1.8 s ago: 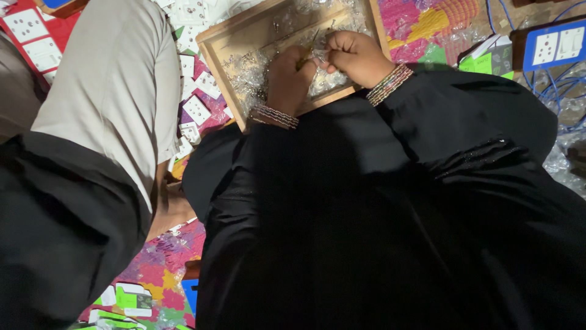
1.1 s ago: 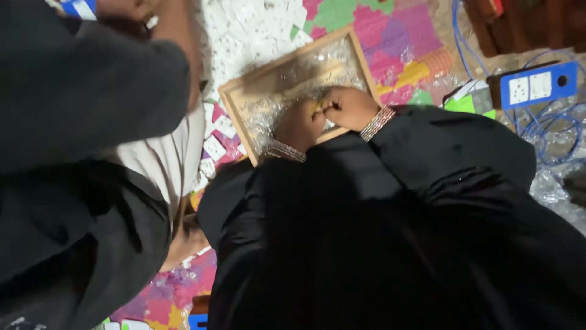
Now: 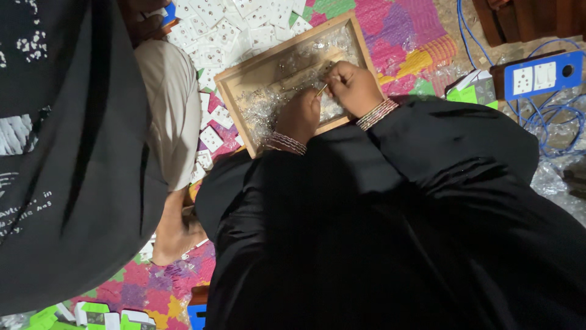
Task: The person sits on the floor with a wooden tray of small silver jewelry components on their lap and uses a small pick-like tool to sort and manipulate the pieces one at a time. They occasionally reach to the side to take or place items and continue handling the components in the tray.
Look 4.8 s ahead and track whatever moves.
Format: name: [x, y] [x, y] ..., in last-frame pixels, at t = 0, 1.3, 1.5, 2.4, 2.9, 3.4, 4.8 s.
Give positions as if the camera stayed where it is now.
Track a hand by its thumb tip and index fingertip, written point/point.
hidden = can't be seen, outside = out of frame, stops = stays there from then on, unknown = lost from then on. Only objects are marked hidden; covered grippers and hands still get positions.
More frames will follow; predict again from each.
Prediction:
small yellow-handled pick tool: [320, 93] [309, 84] [301, 85] [303, 88] [314, 94] [303, 92] [310, 97]
small clear packet of metal parts: [327, 88] [316, 97] [315, 99] [325, 84] [320, 94] hidden hidden
left hand: [318, 97]/[318, 92] [307, 97]/[304, 90] [302, 92]/[297, 88] [304, 96]/[302, 94] [316, 100]/[312, 93] [307, 94]/[306, 91] [320, 96]/[310, 88]
right hand: [330, 80]/[330, 82] [324, 99]/[324, 99] [324, 102]/[324, 102] [328, 89]/[331, 88] [323, 96]/[327, 92] [396, 56]/[397, 57] [326, 98]/[333, 91]

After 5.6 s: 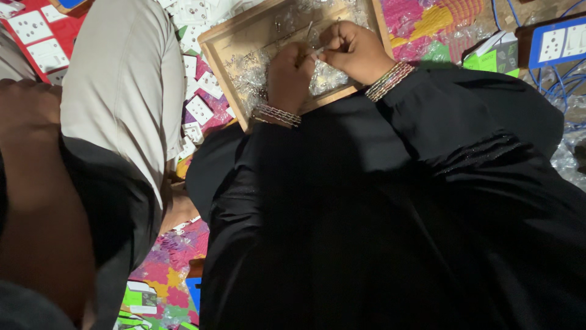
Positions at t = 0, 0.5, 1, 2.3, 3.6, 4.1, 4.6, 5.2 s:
small yellow-handled pick tool: [304, 46] [308, 50] [314, 56] [319, 58] hidden [309, 55] [309, 47] [299, 48]
left hand: [311, 58]/[310, 52] [321, 58]/[314, 48] [314, 64]/[312, 60] [318, 63]/[317, 56] [297, 56]/[293, 55] [316, 59]/[314, 55] [308, 57]/[303, 49] [302, 54]/[298, 52]
right hand: [326, 56]/[334, 50] [328, 55]/[333, 53] [326, 62]/[328, 57] [334, 39]/[332, 45] [321, 74]/[323, 75] [326, 63]/[340, 59] [323, 62]/[330, 66] [329, 58]/[335, 55]

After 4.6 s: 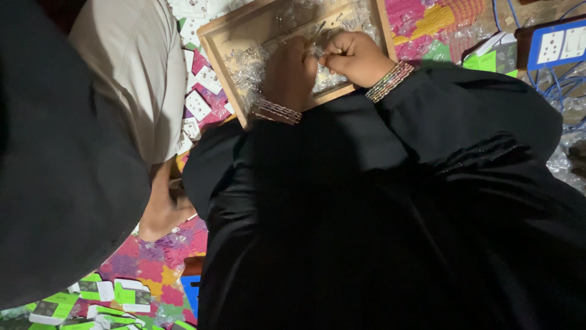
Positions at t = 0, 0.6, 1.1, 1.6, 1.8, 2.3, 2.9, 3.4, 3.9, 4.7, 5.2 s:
small yellow-handled pick tool: [311, 44] [300, 45] [306, 57] [296, 47] [301, 51] [312, 53] [313, 48] [311, 50] [306, 38] [307, 38] [318, 51]
small clear packet of metal parts: [319, 54] [327, 47] [338, 39] hidden hidden hidden hidden hidden hidden hidden hidden
left hand: [309, 55]/[305, 46] [303, 51]/[300, 50] [316, 55]/[316, 46] [300, 52]/[300, 50] [303, 58]/[301, 56] [320, 57]/[316, 49] [319, 57]/[315, 54] [320, 55]/[315, 53] [312, 52]/[316, 49] [309, 56]/[312, 54] [308, 61]/[306, 55]
right hand: [324, 60]/[331, 64] [330, 56]/[337, 53] [348, 37]/[349, 36] [371, 20]/[376, 15] [341, 41]/[334, 31] [327, 51]/[331, 47] [326, 50]/[332, 48] [321, 48]/[332, 44] [327, 43]/[326, 41] [330, 47]/[324, 45] [330, 57]/[330, 53]

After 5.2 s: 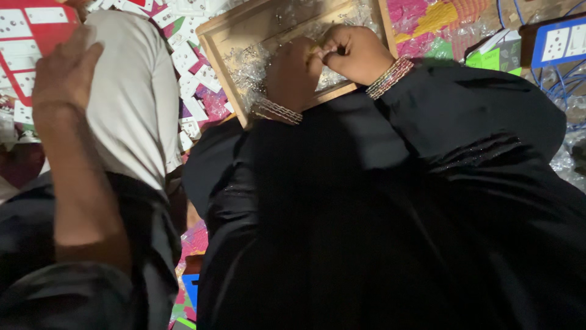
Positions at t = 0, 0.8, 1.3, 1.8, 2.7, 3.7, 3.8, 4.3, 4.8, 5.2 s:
small yellow-handled pick tool: [317, 50] [322, 44] [320, 53] [321, 55] [314, 40] [303, 36] [304, 36] [302, 40] stops
small clear packet of metal parts: [324, 51] [333, 38] [327, 46] [329, 44] [322, 37] [317, 45] [317, 42] [314, 52] stops
left hand: [307, 60]/[305, 54] [60, 52]/[55, 42] [94, 79]/[94, 72] [302, 50]/[297, 36] [310, 52]/[308, 38] [311, 46]/[309, 39] [311, 44]/[309, 36] [302, 44]/[299, 39] [305, 49]/[303, 42] [314, 48]/[310, 38]
right hand: [329, 56]/[329, 52] [337, 21]/[337, 29] [329, 39]/[328, 41] [330, 40]/[331, 45] [324, 45]/[328, 50] [325, 44]/[324, 48] [325, 44]/[323, 49] [322, 56]/[325, 60] [320, 51]/[322, 49] [323, 45]/[322, 46]

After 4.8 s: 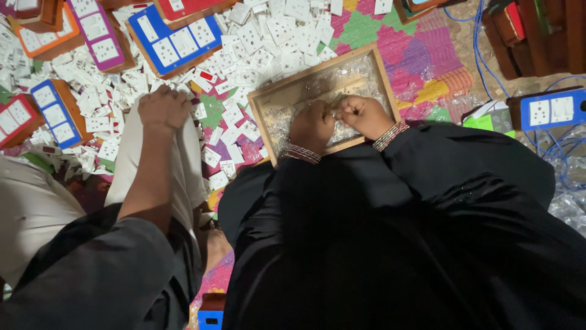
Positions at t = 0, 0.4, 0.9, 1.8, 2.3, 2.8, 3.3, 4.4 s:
small clear packet of metal parts: hidden hidden hidden [358, 97] [341, 114] [340, 112] [338, 114] hidden
right hand: [340, 114]/[341, 113] [342, 110]/[341, 111] [404, 62]/[394, 49] [370, 100]/[366, 93] [348, 120]/[347, 113] [344, 113]/[347, 113] [342, 117]/[344, 113] [406, 70]/[405, 62]

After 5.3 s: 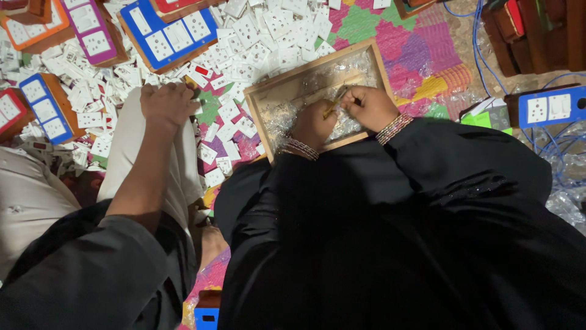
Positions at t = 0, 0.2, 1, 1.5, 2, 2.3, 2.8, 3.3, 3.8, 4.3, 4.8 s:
right hand: [343, 107]/[347, 107] [343, 108]/[343, 109] [345, 108]/[346, 107] [343, 107]/[343, 106] [342, 105]/[341, 105] [340, 105]/[341, 103] [339, 105]/[345, 107] [342, 103]/[348, 105] [339, 108]/[347, 109] [341, 109]/[348, 111] [351, 91]/[351, 94]

